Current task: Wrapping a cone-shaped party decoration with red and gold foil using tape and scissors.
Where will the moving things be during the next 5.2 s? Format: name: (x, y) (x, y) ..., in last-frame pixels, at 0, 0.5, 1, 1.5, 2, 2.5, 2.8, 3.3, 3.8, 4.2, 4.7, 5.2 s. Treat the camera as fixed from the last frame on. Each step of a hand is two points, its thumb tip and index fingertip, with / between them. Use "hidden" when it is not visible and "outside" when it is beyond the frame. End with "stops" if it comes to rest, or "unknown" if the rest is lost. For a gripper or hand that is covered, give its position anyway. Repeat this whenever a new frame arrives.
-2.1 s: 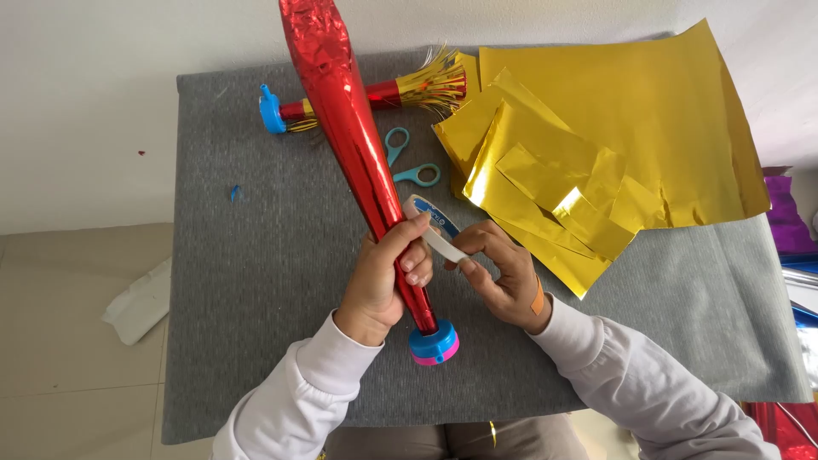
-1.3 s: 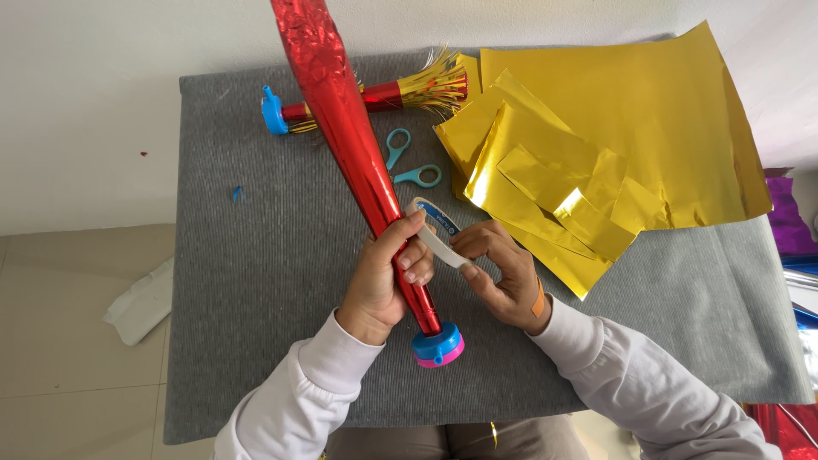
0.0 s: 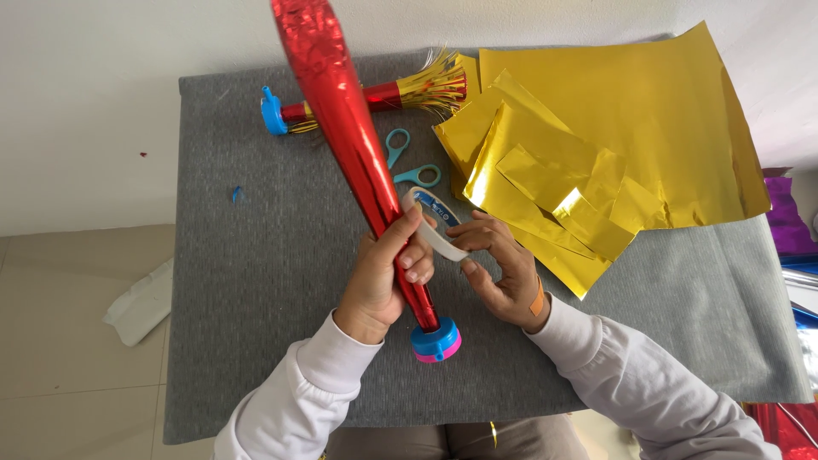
red foil-wrapped cone horn: (363, 172) (369, 173) (363, 173) (374, 173) (370, 172) (380, 172) (382, 171) (362, 170) (369, 169) (363, 169) (379, 168) (373, 170)
white tape roll: (436, 225) (436, 227) (436, 228) (443, 229) (442, 229) (448, 232) (449, 232) (438, 225) (442, 228) (437, 229) (463, 229) (442, 231)
left hand: (420, 211)/(434, 228) (434, 220)/(442, 232) (426, 216)/(439, 227) (439, 226)/(448, 235) (435, 223)/(444, 231) (443, 226)/(450, 238) (442, 228)/(451, 238) (423, 218)/(436, 229) (433, 221)/(442, 231) (425, 216)/(436, 227) (427, 208)/(441, 234) (434, 220)/(418, 235)
right hand: (466, 263)/(457, 253) (467, 260)/(455, 252) (464, 263)/(456, 256) (466, 266)/(463, 260) (467, 266)/(460, 261) (465, 266)/(468, 266) (463, 265)/(465, 265) (459, 259)/(457, 255) (462, 268)/(456, 262) (465, 270)/(451, 261) (471, 257)/(466, 259) (465, 264)/(456, 262)

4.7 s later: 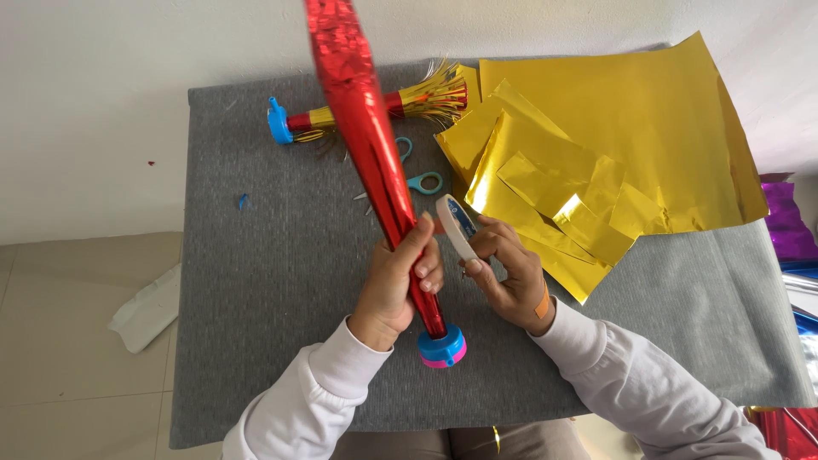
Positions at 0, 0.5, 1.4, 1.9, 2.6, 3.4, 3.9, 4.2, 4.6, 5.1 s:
red foil-wrapped cone horn: (382, 175) (376, 177) (383, 176) (368, 174) (362, 176) (384, 178) (366, 177) (394, 178) (364, 179) (376, 181)
white tape roll: (464, 234) (444, 236) (447, 239) (442, 232) (435, 229) (452, 237) (436, 225) (451, 233) (434, 229) (445, 234)
left hand: (429, 214)/(442, 239) (436, 225)/(420, 240) (449, 230)/(432, 241) (421, 212)/(417, 234) (420, 219)/(430, 234) (444, 231)/(452, 244) (415, 211)/(432, 230) (453, 230)/(451, 245) (426, 222)/(439, 233) (441, 228)/(453, 240)

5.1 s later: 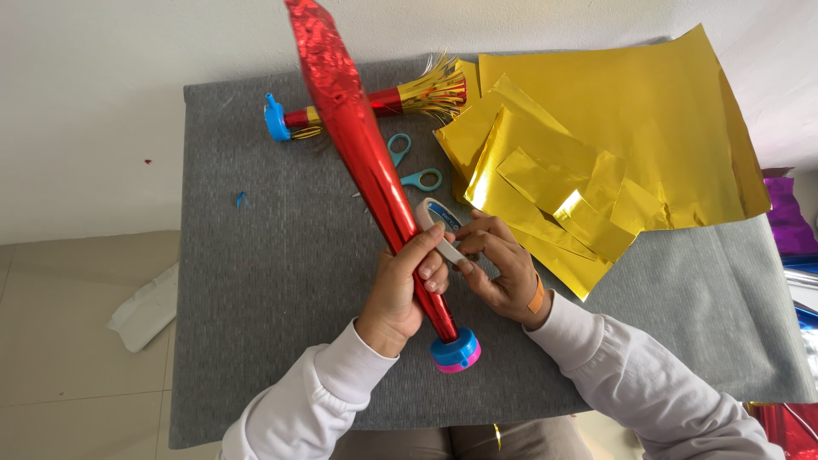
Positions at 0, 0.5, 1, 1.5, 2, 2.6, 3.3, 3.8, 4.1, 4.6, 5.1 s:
red foil-wrapped cone horn: (374, 179) (362, 178) (393, 178) (363, 176) (362, 180) (356, 175) (371, 177) (367, 177) (383, 181) (355, 177) (383, 178)
white tape roll: (445, 231) (437, 225) (451, 224) (434, 218) (437, 225) (431, 220) (441, 224) (442, 225) (452, 231) (435, 221) (447, 227)
left hand: (441, 226)/(453, 238) (426, 221)/(441, 231) (453, 231)/(463, 240) (425, 219)/(441, 228) (425, 220)/(439, 231) (414, 215)/(432, 227) (437, 224)/(440, 231) (434, 224)/(447, 227) (448, 234)/(456, 239) (420, 221)/(435, 226) (448, 230)/(455, 238)

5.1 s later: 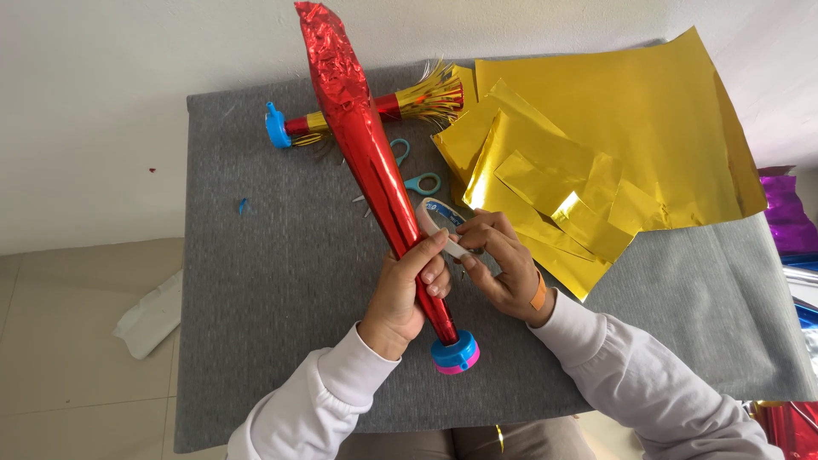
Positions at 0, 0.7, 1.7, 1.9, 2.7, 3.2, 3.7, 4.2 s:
red foil-wrapped cone horn: (381, 183) (356, 180) (393, 183) (387, 184) (360, 182) (371, 186) (375, 181) (358, 181)
left hand: (445, 233)/(453, 241) (419, 223)/(433, 231) (446, 230)/(459, 236) (447, 233)/(456, 240) (422, 224)/(436, 230) (428, 227)/(443, 235) (426, 217)/(448, 227) (421, 220)/(424, 232)

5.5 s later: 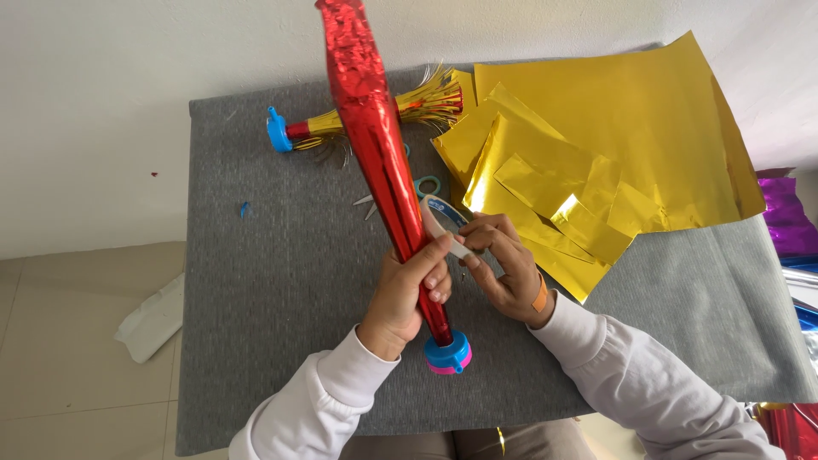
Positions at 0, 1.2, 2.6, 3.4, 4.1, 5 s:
red foil-wrapped cone horn: (391, 181) (371, 184) (364, 186) (381, 185) (390, 185) (373, 187)
left hand: (450, 233)/(457, 242) (433, 230)/(447, 239) (424, 225)/(437, 234) (440, 233)/(453, 242) (448, 233)/(455, 243) (432, 228)/(445, 238)

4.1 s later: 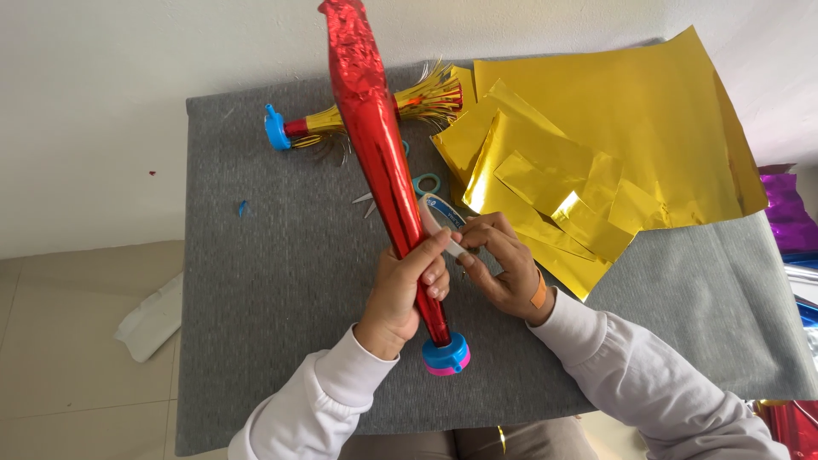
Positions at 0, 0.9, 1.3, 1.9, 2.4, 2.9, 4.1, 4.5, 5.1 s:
red foil-wrapped cone horn: (390, 183) (372, 185) (360, 185) (360, 186) (387, 181) (392, 180) (391, 182) (375, 181) (378, 179)
white tape roll: (445, 227) (440, 234) (432, 229) (430, 228) (447, 250) (452, 253) (445, 250) stops
left hand: (449, 231)/(456, 241) (432, 225)/(445, 236) (419, 223)/(433, 231) (412, 215)/(434, 226) (450, 237)/(460, 239) (455, 242)/(465, 242) (440, 229)/(460, 226) (439, 232)/(447, 229) (444, 236)/(452, 233)
right hand: (465, 256)/(460, 251) (460, 265)/(458, 263) (456, 266)/(451, 259) (457, 255)/(454, 256) (470, 273)/(453, 275) (475, 272)/(459, 279) (465, 264)/(459, 284) (458, 270)/(444, 283) (464, 271)/(450, 282)

